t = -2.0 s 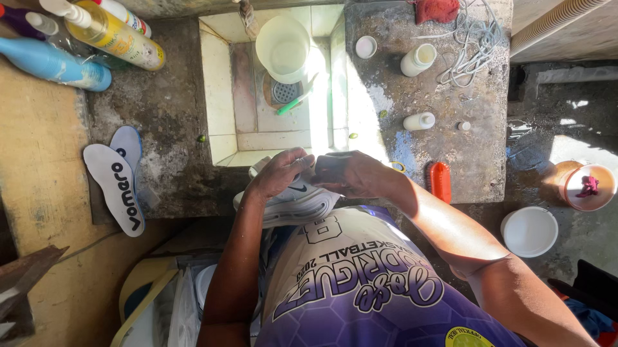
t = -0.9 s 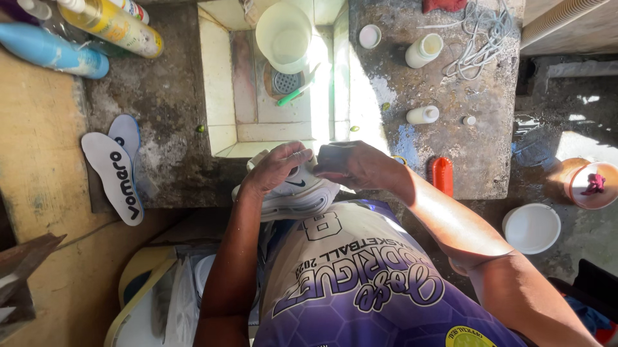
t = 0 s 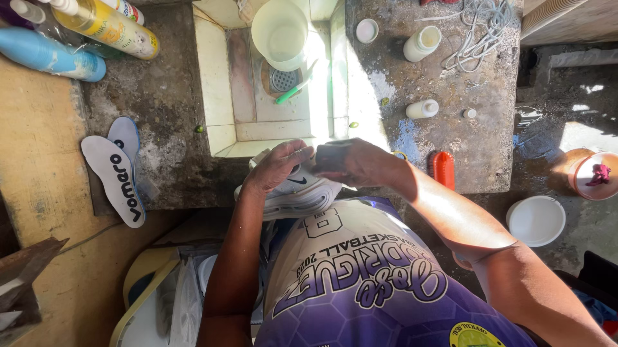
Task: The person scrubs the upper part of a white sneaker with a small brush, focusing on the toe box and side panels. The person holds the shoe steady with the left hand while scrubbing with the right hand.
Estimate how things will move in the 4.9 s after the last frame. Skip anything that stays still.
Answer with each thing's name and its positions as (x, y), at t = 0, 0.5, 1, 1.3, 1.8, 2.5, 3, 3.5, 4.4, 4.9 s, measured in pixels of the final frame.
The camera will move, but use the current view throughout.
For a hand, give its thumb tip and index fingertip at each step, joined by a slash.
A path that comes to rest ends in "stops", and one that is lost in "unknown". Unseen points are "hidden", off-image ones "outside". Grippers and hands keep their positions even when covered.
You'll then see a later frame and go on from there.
white Nike sneaker: (296, 190) (294, 190) (293, 189) (294, 189) (295, 188) (291, 192) (293, 192) (293, 191) (293, 183) (275, 178)
small dark scrubber: hidden hidden hidden hidden hidden (314, 169) hidden hidden (338, 149) (344, 161)
left hand: (311, 147)/(305, 146) (307, 149)/(310, 155) (307, 148)/(309, 153) (307, 148)/(305, 149) (310, 149)/(305, 149) (301, 152)/(300, 162) (306, 151)/(305, 163) (307, 153)/(306, 164) (301, 186)/(282, 161) (273, 145)/(266, 153)
right hand: (317, 179)/(307, 169) (319, 178)/(306, 168) (320, 180)/(303, 171) (324, 173)/(312, 165) (320, 177)/(309, 166) (321, 179)/(314, 172) (320, 181)/(308, 170) (323, 179)/(308, 165) (346, 155)/(340, 149) (346, 163)/(340, 156)

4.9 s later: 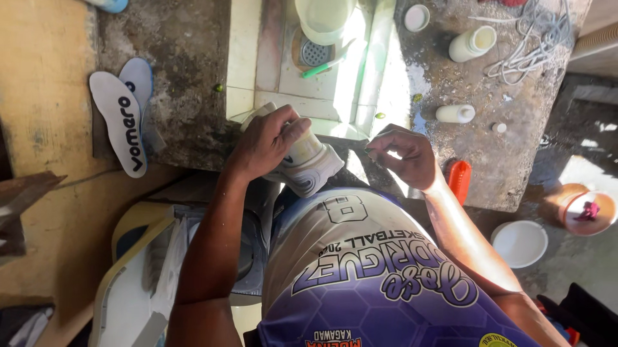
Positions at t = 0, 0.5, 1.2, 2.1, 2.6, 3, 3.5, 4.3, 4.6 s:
white Nike sneaker: (299, 157) (287, 153) (301, 170) (309, 169) stops
small dark scrubber: (372, 154) (370, 150) (319, 153) hidden hidden hidden hidden hidden hidden
left hand: (307, 122)/(294, 129) (312, 119)/(294, 124) (328, 132)/(323, 131) (345, 123)/(329, 137) (346, 126)/(333, 142) (344, 126)/(332, 142) (345, 130)/(335, 142) (347, 128)/(334, 129) (348, 130)/(341, 134)
right hand: (374, 156)/(369, 148) (366, 149)/(366, 143) (330, 162)/(321, 151) (342, 167)/(335, 154) (348, 166)/(340, 157) (346, 164)/(338, 153) (352, 172)/(339, 156) (347, 167)/(339, 153) (346, 168)/(339, 156)

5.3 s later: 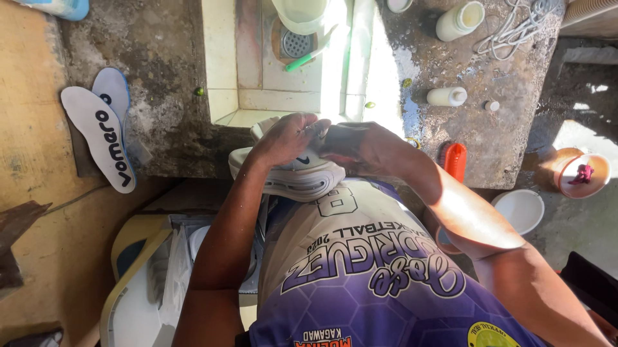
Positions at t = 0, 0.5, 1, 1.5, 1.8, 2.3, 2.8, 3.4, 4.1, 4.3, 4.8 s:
left hand: (328, 121)/(320, 126) (329, 120)/(323, 127) (329, 122)/(324, 131) (327, 121)/(324, 129) (331, 120)/(324, 122) (331, 121)/(324, 125) (334, 121)/(329, 125) (331, 121)/(328, 128) (332, 122)/(321, 138) (332, 123)/(325, 135) (330, 124)/(326, 137)
right hand: (339, 172)/(320, 150) (331, 168)/(320, 150) (328, 163)/(328, 151) (331, 165)/(323, 151) (327, 165)/(322, 152) (331, 164)/(318, 149) stops

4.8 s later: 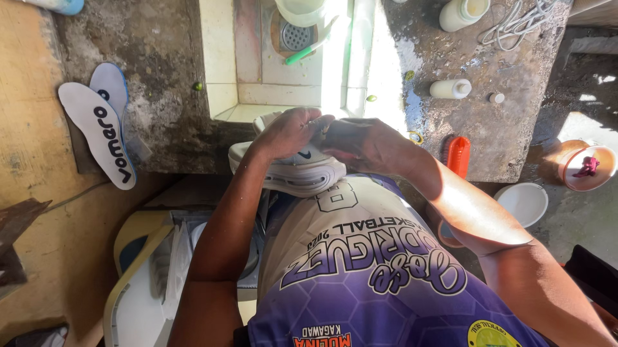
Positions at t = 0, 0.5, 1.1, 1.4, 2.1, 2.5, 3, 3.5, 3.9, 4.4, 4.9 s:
white Nike sneaker: (297, 161) (297, 162) (298, 163) (298, 163) (292, 164) (289, 168) (274, 167) (267, 168) (286, 167) (291, 165) (293, 166)
small dark scrubber: hidden hidden hidden hidden (342, 128) (316, 158) (333, 127) (320, 139) (307, 154) (312, 142) hidden
left hand: (329, 120)/(326, 133) (330, 121)/(323, 134) (332, 119)/(322, 135) (332, 119)/(325, 135) (306, 169)/(293, 138) (304, 136)/(293, 139) (294, 138)/(275, 134) (299, 129)/(281, 131) (315, 131)/(299, 136) (312, 118)/(314, 119) (315, 118)/(318, 123)
right hand: (332, 160)/(322, 142) (332, 160)/(322, 144) (338, 167)/(322, 148) (332, 163)/(322, 150) (348, 138)/(346, 136) (321, 164)/(316, 154) (344, 133)/(342, 132) (327, 146)/(325, 141) (314, 160)/(307, 153) (317, 149)/(308, 143) (319, 154)/(308, 146)

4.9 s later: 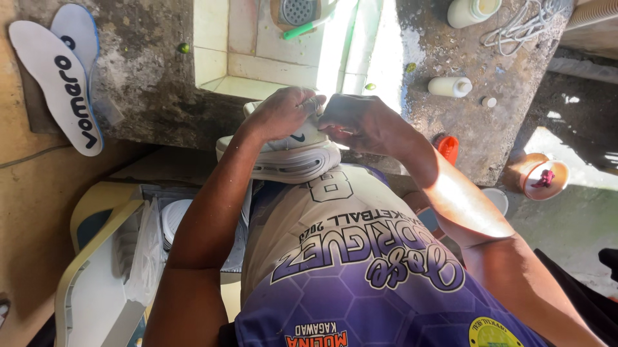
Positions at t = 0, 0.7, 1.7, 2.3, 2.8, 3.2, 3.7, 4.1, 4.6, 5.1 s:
left hand: (323, 97)/(322, 103) (325, 98)/(322, 103) (325, 100)/(316, 115) (328, 97)/(322, 110) (331, 99)/(322, 103) (329, 97)/(320, 110) (329, 99)/(319, 117) (330, 99)/(323, 103) (332, 101)/(321, 111) (332, 100)/(320, 115)
right hand: (325, 136)/(316, 125) (331, 137)/(324, 129) (325, 139)/(317, 129) (328, 133)/(319, 124) (331, 140)/(323, 130) (342, 155)/(322, 130) (328, 140)/(319, 128) (328, 141)/(321, 129) (333, 143)/(328, 132) (335, 144)/(329, 132)

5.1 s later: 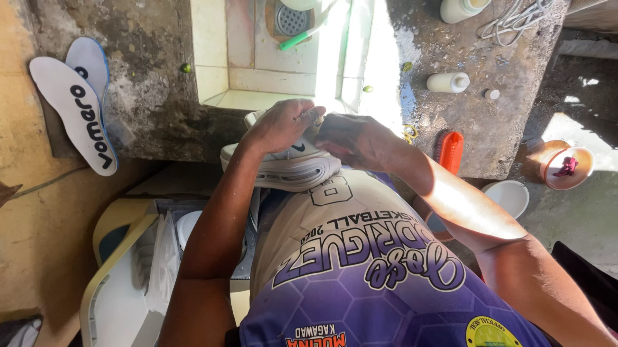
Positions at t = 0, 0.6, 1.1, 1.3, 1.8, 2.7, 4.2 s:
white Nike sneaker: (292, 156) (289, 159) (276, 165) (290, 158) (283, 156) (289, 157) (294, 153)
left hand: (322, 109)/(314, 124) (315, 109)/(306, 124) (299, 108)/(300, 114) (293, 102)/(293, 111) (286, 105)/(293, 114) (314, 110)/(314, 120) (304, 140)/(316, 124)
right hand: (328, 151)/(320, 140) (318, 150)/(319, 138) (315, 154)/(307, 139) (317, 152)/(307, 137) (314, 156)/(303, 144) (313, 141)/(306, 130) (321, 142)/(312, 132)

